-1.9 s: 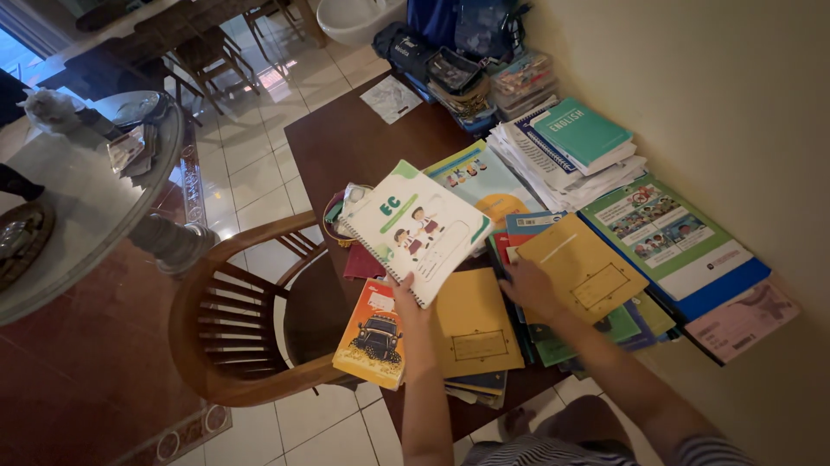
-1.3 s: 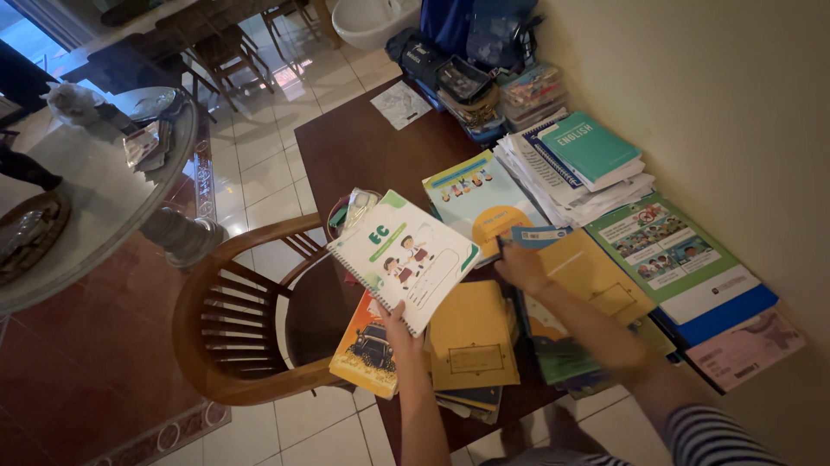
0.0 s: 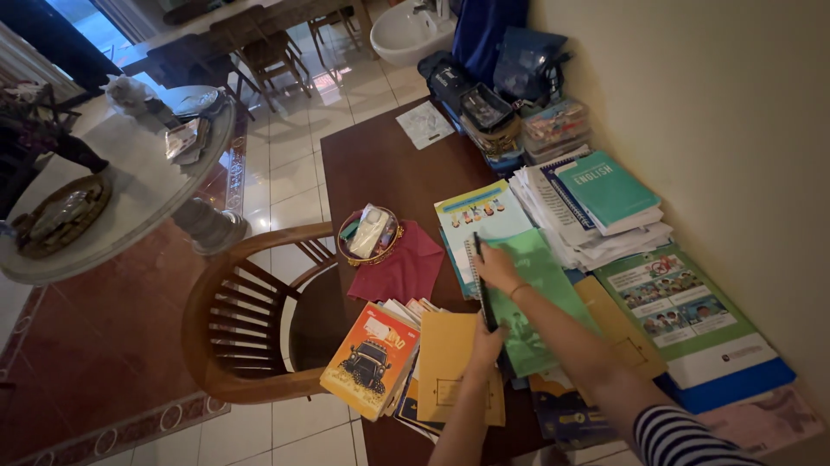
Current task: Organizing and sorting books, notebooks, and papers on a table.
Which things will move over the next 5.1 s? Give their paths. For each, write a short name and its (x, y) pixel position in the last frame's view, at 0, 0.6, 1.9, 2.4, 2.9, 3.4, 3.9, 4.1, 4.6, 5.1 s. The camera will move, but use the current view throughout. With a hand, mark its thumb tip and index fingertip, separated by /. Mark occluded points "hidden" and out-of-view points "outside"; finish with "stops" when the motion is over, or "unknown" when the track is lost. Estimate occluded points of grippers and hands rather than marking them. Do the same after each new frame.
white EC spiral-bound book: (473, 265) (487, 205) hidden hidden hidden hidden hidden hidden hidden hidden
yellow paper-covered notebook: (615, 329) (615, 329) (577, 334) (553, 306) (454, 353) (448, 352) (455, 367) (453, 369) (453, 369) hidden
green Reading is Amazing book: (532, 300) (501, 261) (473, 215) stops
cream and navy astronaut notebook: (565, 403) (565, 403) (565, 403) (565, 403) (565, 403) (565, 403) (565, 403) (570, 401) (564, 388) (449, 406)
left hand: (506, 318)/(498, 305) (465, 291)/(454, 279) (505, 312)/(500, 295) (486, 303)/(502, 304) (430, 340)/(421, 313) (423, 373)/(421, 356) (434, 394)/(442, 377) (450, 390)/(444, 368) (458, 403)/(437, 369) (423, 374)/(407, 353)
right hand: (473, 253)/(479, 248) (545, 243)/(538, 235) (589, 320)/(604, 300) (594, 311)/(584, 299) (492, 336)/(491, 313) (491, 350)/(481, 348) (552, 363)/(567, 340) (574, 379)/(606, 340) (579, 348)/(582, 341) (484, 355)/(493, 333)

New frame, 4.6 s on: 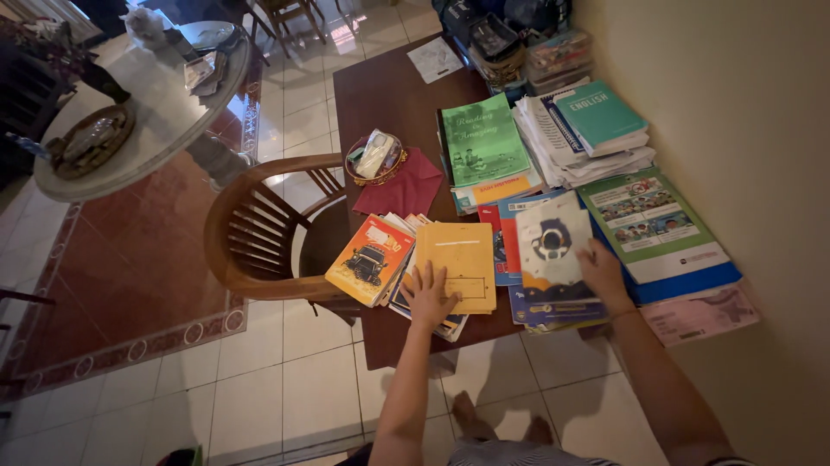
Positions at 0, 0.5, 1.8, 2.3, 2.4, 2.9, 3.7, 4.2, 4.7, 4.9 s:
cream and navy astronaut notebook: (556, 250) (456, 263) hidden hidden hidden hidden hidden hidden hidden hidden
red and light blue labeled notebook: (516, 229) (516, 229) (423, 239) (392, 217) (359, 200) (359, 200) (368, 206) (373, 178) hidden hidden
red and blue Off-Road notebook: (495, 243) (495, 243) (495, 243) (524, 226) (531, 227) (462, 248) (464, 263) (489, 246) (463, 268) (452, 259)
left hand: (461, 295)/(443, 267) (430, 266)/(416, 248) (432, 266)/(422, 248) (432, 264)/(410, 246) (432, 263)/(411, 247) (427, 258)/(416, 242) (443, 271)/(430, 267) (454, 276)/(438, 235) (456, 278)/(435, 241) (450, 267)/(422, 238)
right hand: (578, 250)/(582, 246) (488, 258)/(498, 240) (460, 216)/(448, 193) (517, 266)/(513, 244) (536, 246)/(538, 235) (443, 295)/(439, 277) (482, 277)/(495, 259) (526, 255)/(517, 239) (500, 274)/(502, 247) (488, 267)/(495, 243)

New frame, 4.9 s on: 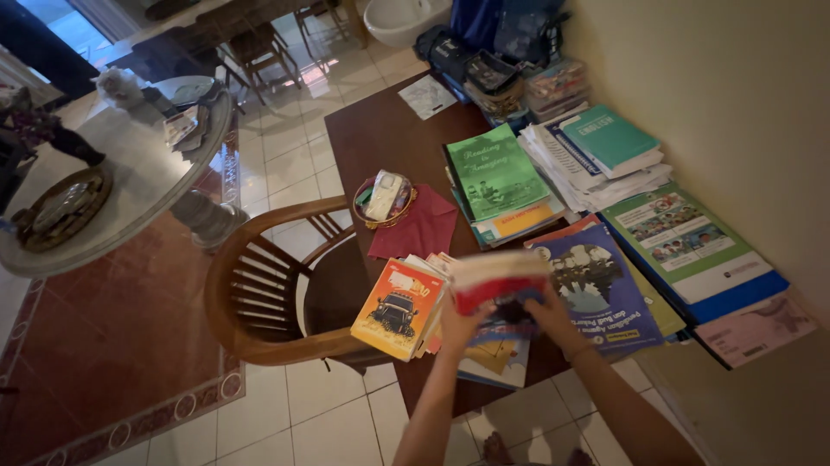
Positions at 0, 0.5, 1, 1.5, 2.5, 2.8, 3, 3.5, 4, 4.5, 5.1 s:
red and blue Off-Road notebook: (501, 300) (479, 297) (485, 303) stops
purple textbook: (595, 289) (595, 289) (604, 293) (609, 281) (577, 285) (572, 291) (572, 291) (572, 291) (572, 291) (572, 291) hidden
green illustrated textbook: (683, 241) (683, 241) (683, 241) (683, 241) (683, 237) (691, 246) (689, 271) (672, 282) (614, 276) (612, 274) (603, 297)
blue plastic-covered book: (738, 296) (738, 296) (738, 296) (738, 296) (738, 296) (738, 296) (738, 296) (738, 296) (738, 296) (738, 296) (685, 259)
left hand: (495, 307)/(459, 279) (470, 291)/(433, 263) (579, 345)/(563, 315) (600, 326)/(575, 302) (576, 314)/(542, 294) (575, 315)/(548, 296) (573, 316)/(546, 297) (565, 318)/(539, 300) (540, 263)/(575, 264) (556, 293)/(554, 279) (572, 325)/(556, 307)
right hand: (527, 301)/(529, 275) (522, 291)/(530, 280) (634, 307)/(646, 294) (640, 304)/(650, 285) (663, 275)/(666, 271) (674, 273)/(682, 276) (653, 296)/(661, 301) (694, 303)/(709, 299) (664, 280)/(657, 267) (646, 233)/(630, 224) (642, 288)/(654, 262)

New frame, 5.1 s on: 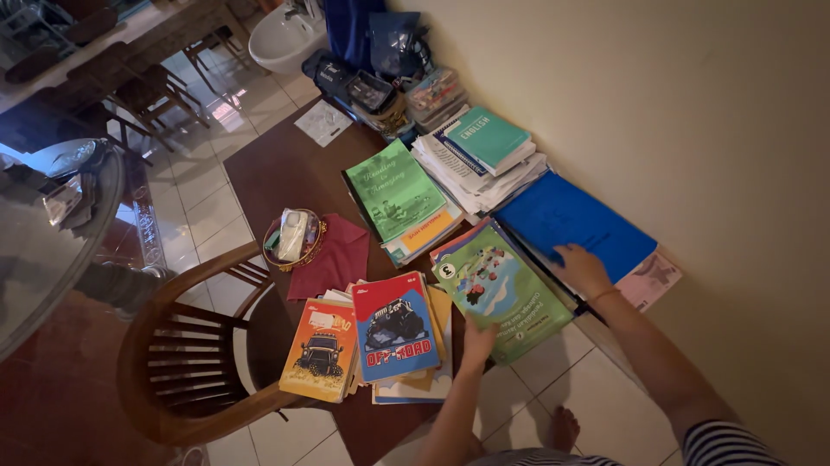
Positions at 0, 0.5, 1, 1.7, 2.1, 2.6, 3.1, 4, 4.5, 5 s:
blue plastic-covered book: (577, 236) (580, 244) (560, 271) (524, 250) (438, 187) (401, 185) stops
purple Xtreme truck notebook: hidden (588, 218) (588, 218) (588, 218) (588, 218) (588, 218) (588, 218) (553, 237) (499, 279) (419, 330)
left hand: (497, 321)/(481, 306) (524, 274)/(532, 272) (525, 290)/(518, 282) (506, 285)/(519, 272) (431, 229)/(424, 227) (425, 241)/(407, 225) (476, 229)/(472, 210) (546, 238)/(552, 235) (489, 293)/(483, 284) (407, 346)/(396, 332)
right hand: (549, 270)/(553, 244) (550, 257)/(555, 260) (583, 273)/(594, 261) (541, 267)/(542, 207) (490, 214)/(489, 188) (444, 199)/(446, 183) (479, 216)/(474, 197) (573, 245)/(570, 234) (532, 278)/(528, 263) (451, 331)/(446, 298)

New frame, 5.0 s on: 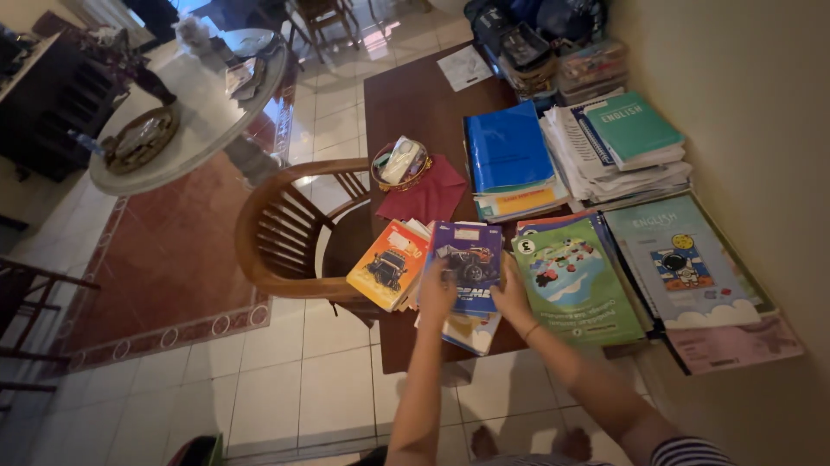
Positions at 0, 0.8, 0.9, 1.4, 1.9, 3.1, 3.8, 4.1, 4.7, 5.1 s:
purple Xtreme truck notebook: (466, 268) (513, 279) stops
light blue Happy Space notebook: (683, 269) (686, 253) (682, 249) (567, 249) (452, 258) (484, 247) stops
pale teal illustrated English book: (652, 220) (652, 220) (652, 220) (652, 220) (652, 220) (675, 237) (639, 238) (651, 243) (570, 188) (537, 217)
olive green bound book: hidden hidden hidden hidden hidden (653, 272) (678, 291) (719, 278) (639, 224) (597, 242)
pink illustrated book: (734, 344) (734, 344) (734, 344) (734, 344) (734, 344) (734, 344) (734, 344) (734, 344) (676, 290) (684, 276)
left hand: (451, 273)/(445, 259) (629, 291)/(636, 278) (630, 284)/(633, 271) (547, 259)/(550, 248) (429, 262)/(407, 239) (619, 288)/(618, 276) (619, 257)/(623, 254) (629, 267)/(626, 260) (557, 221)/(561, 212) (525, 246)/(529, 231)
right hand: (494, 281)/(502, 250) (635, 278)/(653, 271) (635, 279)/(648, 275) (589, 252)/(605, 226) (492, 241)/(494, 227) (678, 269)/(688, 271) (696, 314)/(684, 311) (698, 271)/(692, 264) (724, 330)/(726, 329) (706, 304)/(703, 302)

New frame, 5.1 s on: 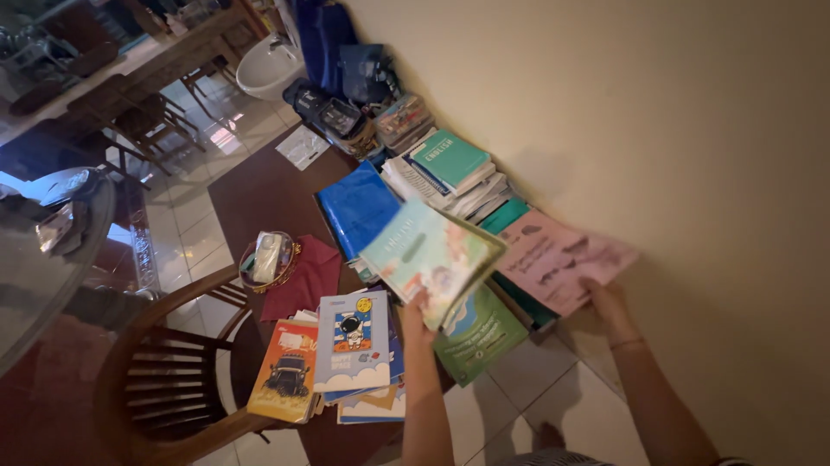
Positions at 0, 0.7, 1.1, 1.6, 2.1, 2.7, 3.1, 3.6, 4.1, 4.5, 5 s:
pale teal illustrated English book: (428, 259) (434, 317) hidden hidden hidden hidden hidden hidden hidden hidden hidden
pink illustrated book: (559, 261) (452, 256) (460, 284) (470, 277) (474, 276) (478, 334) hidden hidden hidden hidden hidden
teal plastic-covered book: (511, 227) (511, 227) (511, 227) (546, 235) (559, 198) (494, 273) (488, 267) (478, 274) (477, 287) (469, 300) (494, 329)
white sheet of paper: hidden hidden hidden hidden hidden hidden hidden hidden (508, 250) (506, 219) (448, 262)
left hand: (426, 292)/(425, 276) (408, 313)/(435, 297) (450, 307)/(451, 305) (457, 302)/(455, 302) (463, 299)/(457, 297) (460, 298)/(453, 306) (474, 306)/(438, 298) (490, 282)/(476, 276) (423, 315)/(428, 313) (418, 334)/(422, 329) (449, 289)/(458, 297)
right hand: (585, 276)/(583, 276) (493, 287)/(489, 288) (536, 286)/(531, 302) (574, 259)/(580, 257) (587, 234)/(594, 209) (528, 289)/(537, 280) (544, 255)/(558, 244) (515, 261)/(518, 254) (528, 246)/(530, 244) (536, 215)/(542, 216) (470, 313)/(465, 302)

